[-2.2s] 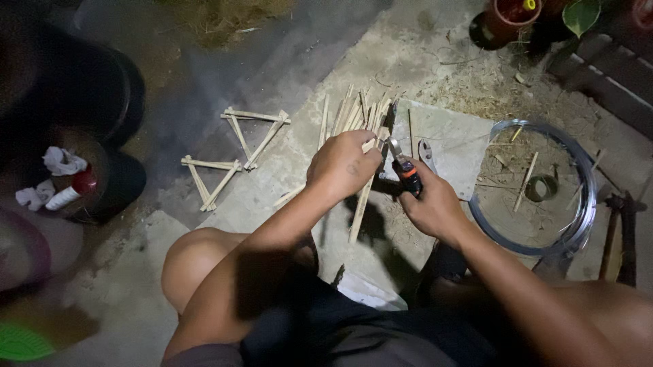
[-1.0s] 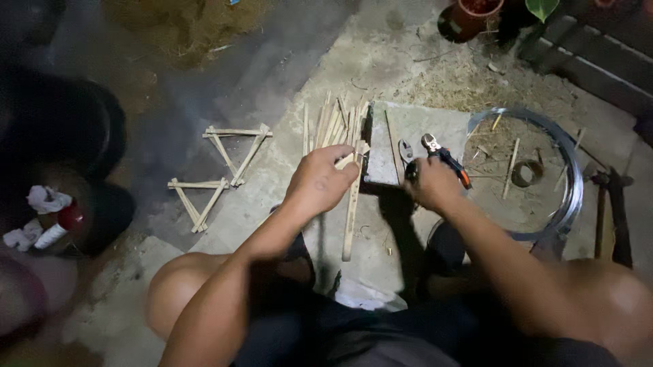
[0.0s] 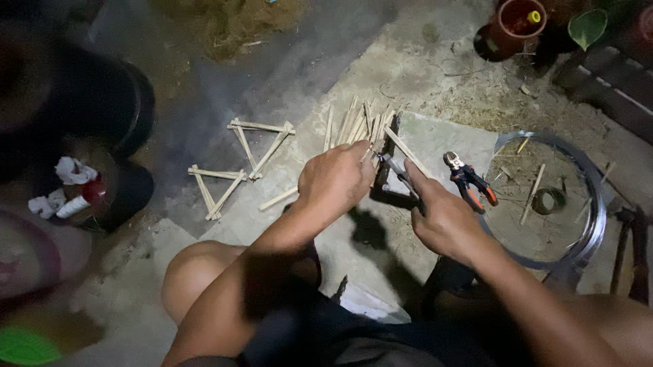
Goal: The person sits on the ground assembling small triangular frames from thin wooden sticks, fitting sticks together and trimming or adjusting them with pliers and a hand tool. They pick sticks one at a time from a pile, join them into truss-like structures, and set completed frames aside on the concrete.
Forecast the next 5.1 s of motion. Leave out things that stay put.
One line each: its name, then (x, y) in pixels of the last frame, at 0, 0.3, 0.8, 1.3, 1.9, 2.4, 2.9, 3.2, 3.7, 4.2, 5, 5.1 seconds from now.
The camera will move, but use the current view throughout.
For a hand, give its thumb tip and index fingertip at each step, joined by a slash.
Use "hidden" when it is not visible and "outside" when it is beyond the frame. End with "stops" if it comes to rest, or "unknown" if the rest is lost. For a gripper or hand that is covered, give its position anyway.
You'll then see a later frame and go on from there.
gray metal pliers: (405, 179) (403, 180) (402, 181) (405, 182) (409, 196) (414, 200) (406, 184) (401, 184) (397, 192) (411, 199) (402, 184) (401, 183)
joined pair of wooden sticks: (337, 175) (339, 176) (337, 177) (340, 174) (343, 172) (347, 175) (344, 181) (342, 182) (342, 185) (344, 179) (353, 199) (353, 199)
left hand: (367, 163)/(366, 147) (368, 168)/(369, 151) (370, 167)/(365, 159) (373, 164)/(371, 154) (376, 165)/(377, 149) (368, 170)/(367, 153) (372, 171)/(366, 171) (372, 173)/(365, 173) (368, 178)/(363, 174) (376, 171)/(373, 169) (372, 176)/(370, 173) (376, 177)/(373, 174)
right hand: (413, 209)/(411, 157) (414, 210)/(412, 161) (415, 209)/(412, 166) (420, 210)/(417, 171) (410, 213)/(400, 224) (408, 218)/(399, 222) (426, 221)/(417, 170) (426, 209)/(414, 172) (414, 215)/(406, 190) (413, 216)/(394, 213) (430, 209)/(415, 170) (428, 206)/(412, 170)

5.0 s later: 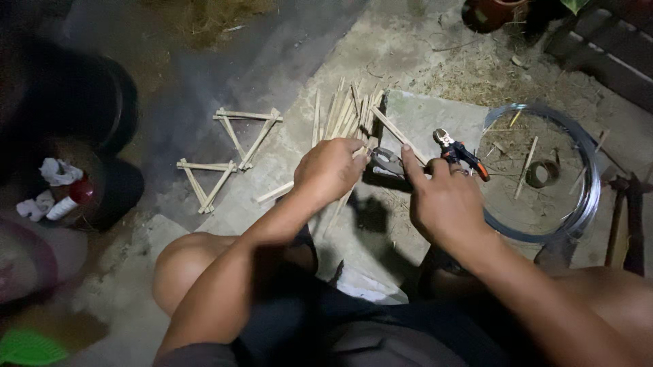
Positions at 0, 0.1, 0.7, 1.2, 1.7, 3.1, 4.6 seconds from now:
gray metal pliers: (394, 165) (390, 165) (384, 171) (394, 171) (396, 183) (392, 179) (383, 173)
joined pair of wooden sticks: (345, 183) (344, 184) (334, 177) (336, 172) (336, 181) (334, 171) (336, 187)
right hand: (423, 189)/(406, 150) (420, 186)/(402, 150) (417, 194)/(404, 158) (394, 189)/(389, 175) (394, 200)/(383, 201) (399, 199)/(398, 205) (419, 197)/(402, 162)

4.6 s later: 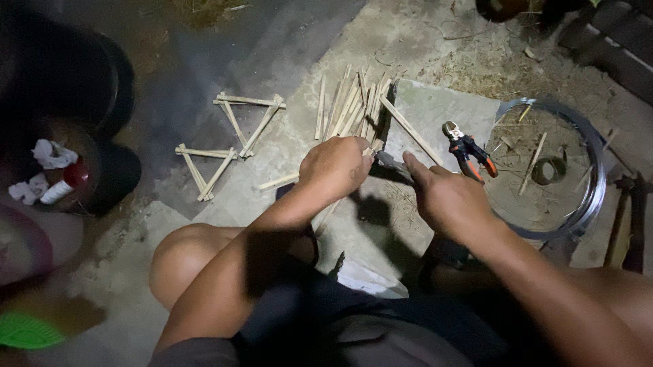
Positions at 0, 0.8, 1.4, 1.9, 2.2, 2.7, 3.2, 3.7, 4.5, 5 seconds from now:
orange and black wire cutters: (466, 149) (466, 149) (465, 130) (421, 157) (413, 158) (410, 160) (408, 166) (422, 160) (427, 169) (425, 161)
gray metal pliers: (399, 169) (429, 145) (434, 143) stops
joined pair of wooden sticks: (339, 178) (376, 180) (365, 181) (369, 185) (370, 185) (367, 188) (364, 191) (364, 192) (371, 192) (369, 200)
left hand: (371, 159)/(364, 155) (376, 150)/(378, 145) (368, 149)/(370, 158) (376, 150)/(374, 161) (375, 154)/(374, 162) (375, 157)/(374, 164) (373, 160)/(369, 169) (373, 160)/(372, 165) (375, 160)/(373, 166) (380, 171)/(381, 174)
right hand: (423, 191)/(407, 155) (425, 158)/(440, 144) (470, 117)/(451, 119) (427, 186)/(435, 125) (422, 188)/(427, 133) (419, 184)/(421, 136) (416, 189)/(424, 163) (418, 186)/(423, 164) (419, 186)/(438, 146) (425, 185)/(436, 142)

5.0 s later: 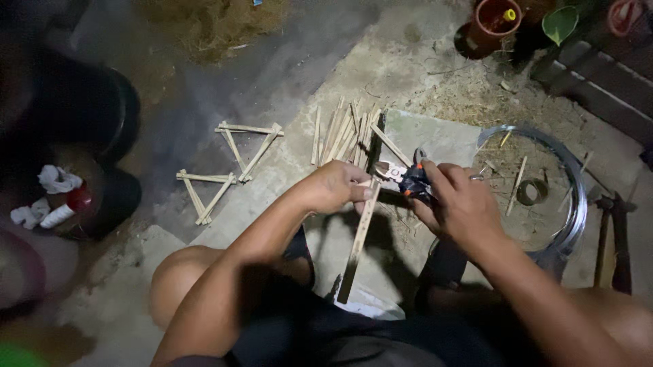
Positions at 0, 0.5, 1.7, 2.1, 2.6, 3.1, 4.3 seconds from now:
orange and black wire cutters: (414, 181) (442, 174) (429, 179) (430, 177) (459, 143) (442, 165) hidden
joined pair of wooden sticks: (364, 221) (363, 218) (357, 215) (357, 212) (355, 194) (331, 164) (352, 149)
left hand: (373, 192)/(375, 195) (372, 189)/(374, 192) (366, 188)/(370, 183) (367, 185)/(371, 184) (349, 160)/(353, 157) (305, 122)/(313, 144) (294, 112)/(309, 110)
right hand: (417, 205)/(425, 164) (433, 195)/(453, 154) (429, 202)/(448, 157) (427, 197)/(443, 154) (447, 158)/(466, 153) (426, 165)/(445, 152) (428, 148)/(423, 152)

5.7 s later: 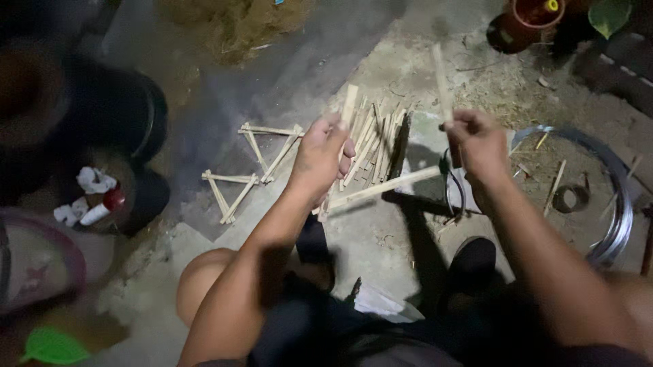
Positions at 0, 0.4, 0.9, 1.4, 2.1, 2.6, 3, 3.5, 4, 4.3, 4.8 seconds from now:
joined pair of wooden sticks: (352, 194) (345, 214) (349, 220) (334, 210) (340, 205) stops
single flat wooden stick: (446, 104) (407, 171) (401, 180) (378, 167) (375, 152) (377, 153) (369, 154) (369, 155) (378, 156) (377, 157) (378, 170)
left hand: (341, 126)/(347, 116) (364, 144)/(375, 137) (372, 152)/(385, 138) (347, 116)/(347, 132) (336, 113)/(325, 86) (343, 116)/(332, 83) (329, 114)/(322, 87) (326, 113)/(317, 89) (344, 115)/(346, 114) (351, 115)/(352, 127) (346, 123)/(338, 138)
right hand: (447, 125)/(449, 118) (414, 179)/(410, 181) (411, 196)/(408, 194) (423, 191)/(406, 187) (421, 199)/(420, 175) (424, 200)/(423, 179) (421, 205)/(420, 183) (420, 209)/(422, 180) (423, 207)/(423, 188) (418, 212)/(417, 194) (405, 214)/(403, 199)

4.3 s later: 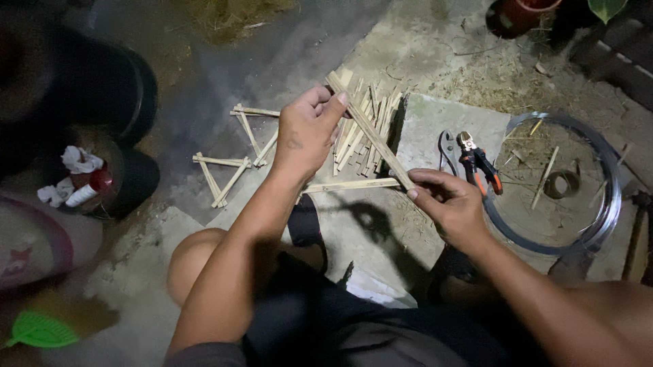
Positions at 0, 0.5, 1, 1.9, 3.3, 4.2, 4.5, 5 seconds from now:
joined pair of wooden sticks: (332, 187) (333, 187) (321, 181) (276, 166) (340, 235) (340, 237) stops
single flat wooden stick: (371, 133) (365, 148) (343, 136) (304, 136) (391, 220) (388, 222) (391, 226) (384, 223)
left hand: (346, 94)/(347, 107) (340, 102)/(333, 118) (321, 101)/(319, 119) (289, 99)/(280, 106) (396, 176)/(385, 184) (396, 182)/(390, 187) (399, 187)/(391, 189) (393, 183)/(389, 187)
right hand: (412, 196)/(411, 178) (398, 197)/(397, 183) (432, 182)/(443, 151) (493, 293)/(484, 289) (434, 191)/(424, 183) (426, 196)/(408, 208) (421, 199)/(417, 215) (396, 210)/(390, 219)

